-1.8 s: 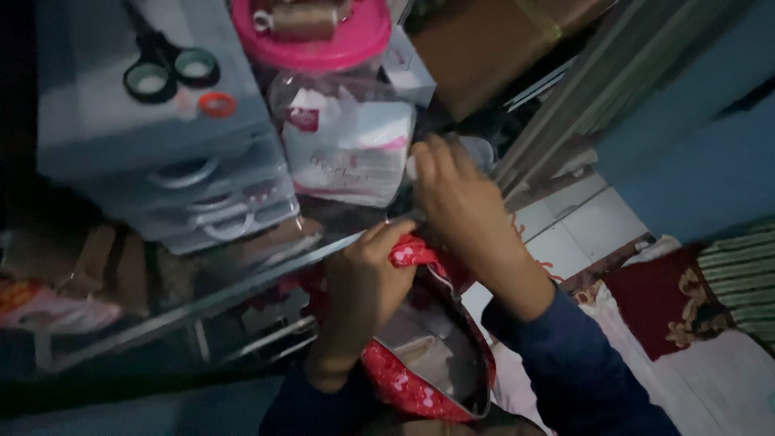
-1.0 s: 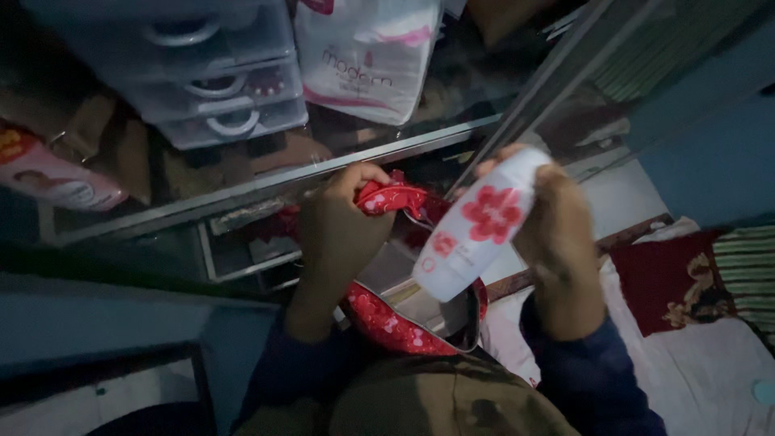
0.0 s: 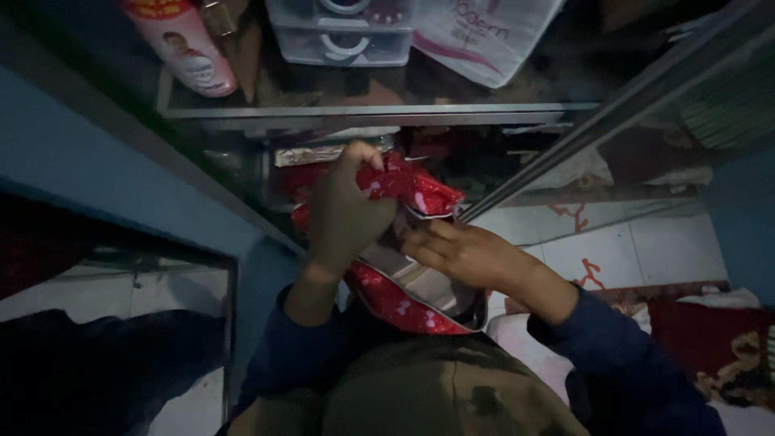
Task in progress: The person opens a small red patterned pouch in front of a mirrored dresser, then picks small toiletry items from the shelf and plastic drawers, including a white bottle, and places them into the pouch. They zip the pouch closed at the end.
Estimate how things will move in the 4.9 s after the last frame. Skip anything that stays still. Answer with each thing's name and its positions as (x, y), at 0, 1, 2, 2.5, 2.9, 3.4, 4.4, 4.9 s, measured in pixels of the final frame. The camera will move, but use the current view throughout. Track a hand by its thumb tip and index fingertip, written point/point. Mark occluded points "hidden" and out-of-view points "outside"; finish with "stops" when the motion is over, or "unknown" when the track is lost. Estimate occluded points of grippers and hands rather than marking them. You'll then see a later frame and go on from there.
red patterned pouch: (400, 254) (386, 263) (371, 239) (341, 208) (341, 195) (343, 195) (335, 204) (339, 205)
clear drawer of hair accessories: (343, 10) (343, 10) (343, 10) (343, 10) (343, 10) (335, 2) (327, 4) (329, 12)
left hand: (392, 186)/(377, 164) (370, 207)/(360, 171) (346, 147)/(336, 119) (320, 118)/(324, 50) (328, 98)/(317, 20) (333, 100)/(309, 13) (332, 96)/(311, 41) (335, 119)/(308, 35)
right hand: (436, 261)/(406, 245) (413, 253)/(391, 242) (409, 83)/(406, 56) outside (334, 24)/outside (331, 35)/outside (318, 20)/outside (322, 28)/outside

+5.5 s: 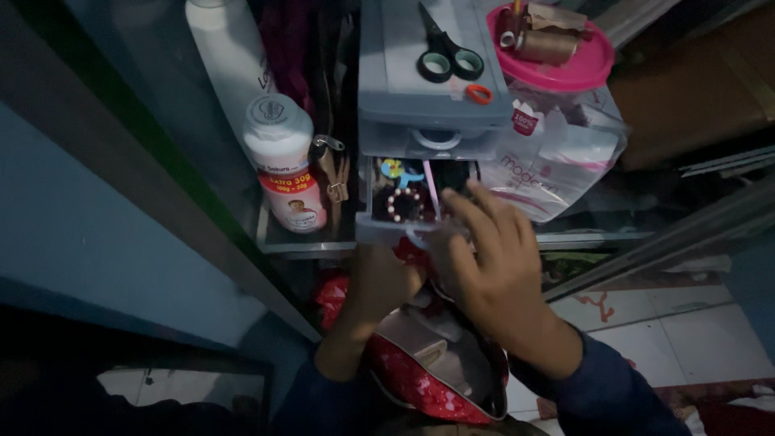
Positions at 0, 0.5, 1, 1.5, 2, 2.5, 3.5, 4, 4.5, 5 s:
red patterned pouch: (424, 342) (427, 345) (425, 346) (425, 348) (429, 350) (436, 372) (447, 384) (445, 387) (451, 390) (445, 387)
clear drawer of hair accessories: (418, 212) (425, 233) stops
pink tail comb: (431, 188) (431, 188) (431, 188) (432, 196) (445, 225) (483, 275) hidden hidden hidden hidden
left hand: (419, 259)/(417, 246) (424, 261)/(419, 254) (421, 273)/(413, 270) (417, 281)/(408, 273) (424, 284)/(425, 253) (432, 306)/(435, 265) (457, 329)/(461, 279) (448, 342)/(455, 288) (449, 343)/(454, 287) (442, 326)/(458, 270)
right hand: (455, 245)/(459, 233) (464, 279)/(486, 252) (473, 238)/(459, 207) (458, 231)/(443, 226) (489, 315)/(481, 301) (584, 249)/(570, 240) (468, 389)/(459, 382) (450, 382)/(442, 377) (528, 391)/(514, 372) (466, 226)/(449, 201)

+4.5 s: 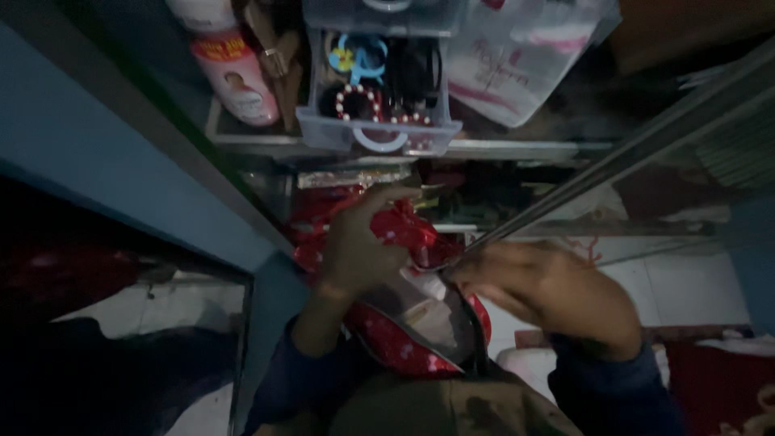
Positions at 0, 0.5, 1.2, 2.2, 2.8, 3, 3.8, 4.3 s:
red patterned pouch: (400, 291) (389, 284) (381, 264) (381, 277) (397, 285) (398, 286) (403, 277) (400, 277)
black eyeglasses: (417, 70) (417, 70) (392, 64) (478, 91) (473, 190) (485, 246) hidden hidden
left hand: (403, 246)/(413, 188) (394, 226)/(413, 164) (385, 208)/(408, 159) (388, 211)/(408, 161) (398, 241)/(404, 191) (395, 240)/(408, 190) (408, 231)/(415, 185) (403, 240)/(413, 190)
right hand: (473, 292)/(462, 274) (420, 108)/(401, 75) (415, 89)/(402, 73) (558, 93)/(572, 90) (561, 162)/(552, 155) (565, 222)/(561, 218) (413, 281)/(398, 273) (400, 278)/(384, 269)

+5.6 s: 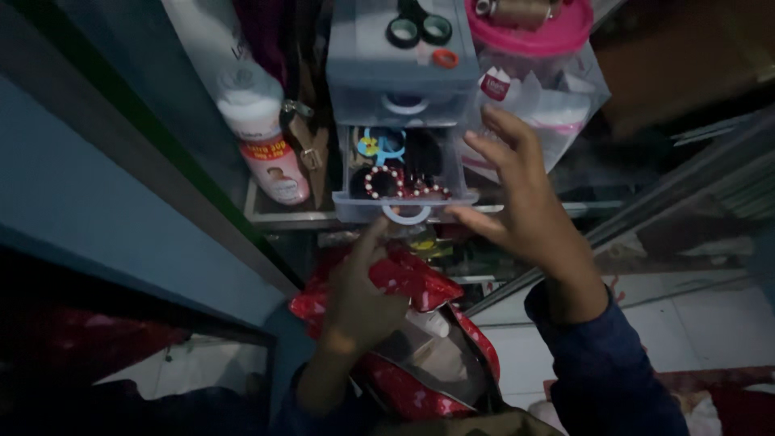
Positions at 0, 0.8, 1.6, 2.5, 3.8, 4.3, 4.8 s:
red patterned pouch: (409, 339) (417, 302) (412, 288) (405, 287) (414, 296) (419, 296) (431, 302)
clear drawer of hair accessories: (404, 189) (395, 141) (380, 121) hidden hidden hidden hidden
clear drawer of cosmetics: (404, 105) (404, 105) (397, 94) (384, 128) (395, 152) stops
white and pink cream tube: hidden hidden hidden (434, 85) (449, 100) (442, 86) (472, 124)
left hand: (406, 291)/(383, 212) (416, 233)/(382, 154) (415, 223)/(395, 143) (434, 202)/(419, 183) (414, 232)/(406, 201) (418, 237)/(406, 223) (435, 243)/(438, 198)
right hand: (447, 216)/(469, 136) (447, 146)/(450, 80) (418, 125)/(419, 96) (413, 156)/(408, 140) (466, 168)/(411, 158) (453, 128)/(412, 96) (494, 189)/(485, 151)

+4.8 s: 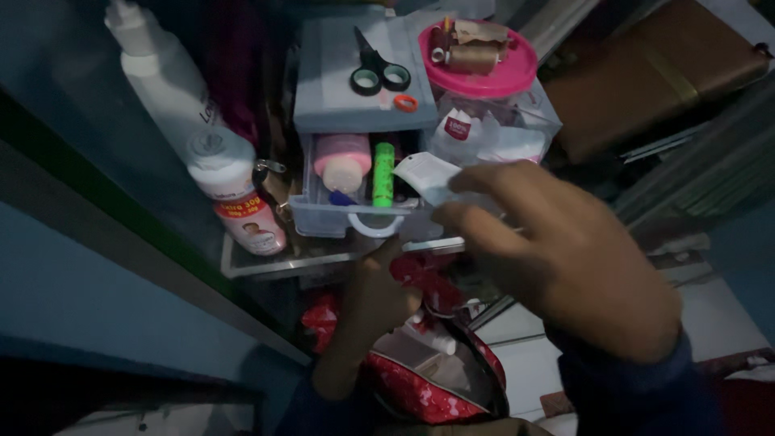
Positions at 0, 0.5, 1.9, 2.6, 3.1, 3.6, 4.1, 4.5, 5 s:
red patterned pouch: (419, 346) (434, 373) (436, 369) (426, 373) (421, 368) (410, 357) (414, 360) (422, 370) (422, 370)
white and pink cream tube: (438, 182) (458, 286) hidden hidden hidden hidden hidden hidden hidden
green lipstick tube: (384, 174) (384, 174) (384, 174) (384, 174) (384, 174) (383, 193) (417, 171) (514, 211) (452, 308)
left hand: (417, 286)/(416, 241) (426, 301)/(435, 261) (426, 323)/(436, 272) (413, 336)/(415, 280) (400, 325)/(406, 258) (391, 308)/(395, 239) (395, 304)/(404, 251) (407, 315)/(414, 264) (428, 307)/(432, 264)
right hand: (466, 239)/(453, 207) (519, 283)/(510, 272) (455, 389)/(452, 379) (492, 389)/(457, 363) (457, 218)/(442, 197) (402, 207)/(360, 197) (428, 189)/(413, 159) (531, 208)/(509, 191) (470, 299)/(444, 284)

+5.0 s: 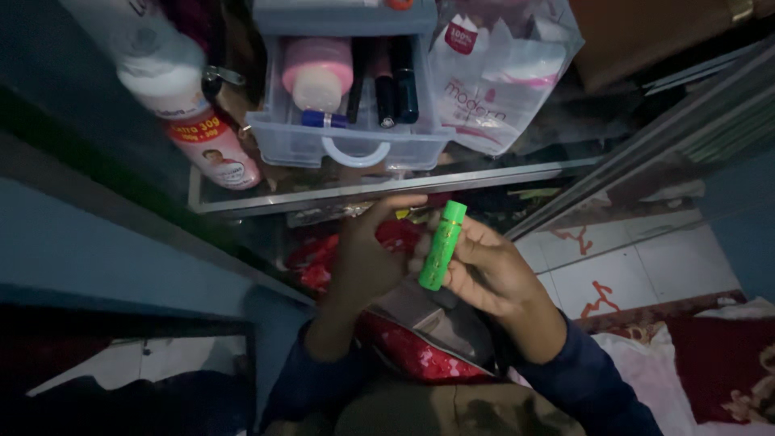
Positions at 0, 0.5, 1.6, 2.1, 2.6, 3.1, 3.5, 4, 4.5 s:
red patterned pouch: (406, 309) (405, 310) (401, 310) (395, 309) (391, 287) (390, 275) (390, 277) (402, 295) (403, 315)
green lipstick tube: (442, 246) (417, 315) hidden (373, 297) stops
pink lip gloss with black cap: (384, 87) (384, 87) (384, 87) (384, 87) (377, 95) (359, 99) (424, 71) (478, 232) (435, 274)
left hand: (416, 245)/(422, 199) (399, 258)/(411, 207) (399, 253)/(411, 205) (388, 241)/(395, 184) (377, 231)/(389, 174) (381, 225)/(390, 169) (375, 230)/(394, 175) (382, 234)/(393, 189) (390, 246)/(402, 202)
right hand: (462, 237)/(435, 220) (430, 327)/(425, 310) (441, 325)/(436, 315) (415, 109)/(396, 73) (403, 118)/(357, 97) (381, 111)/(340, 88) (431, 74)/(408, 51) (528, 183)/(492, 170) (465, 229)/(437, 224)

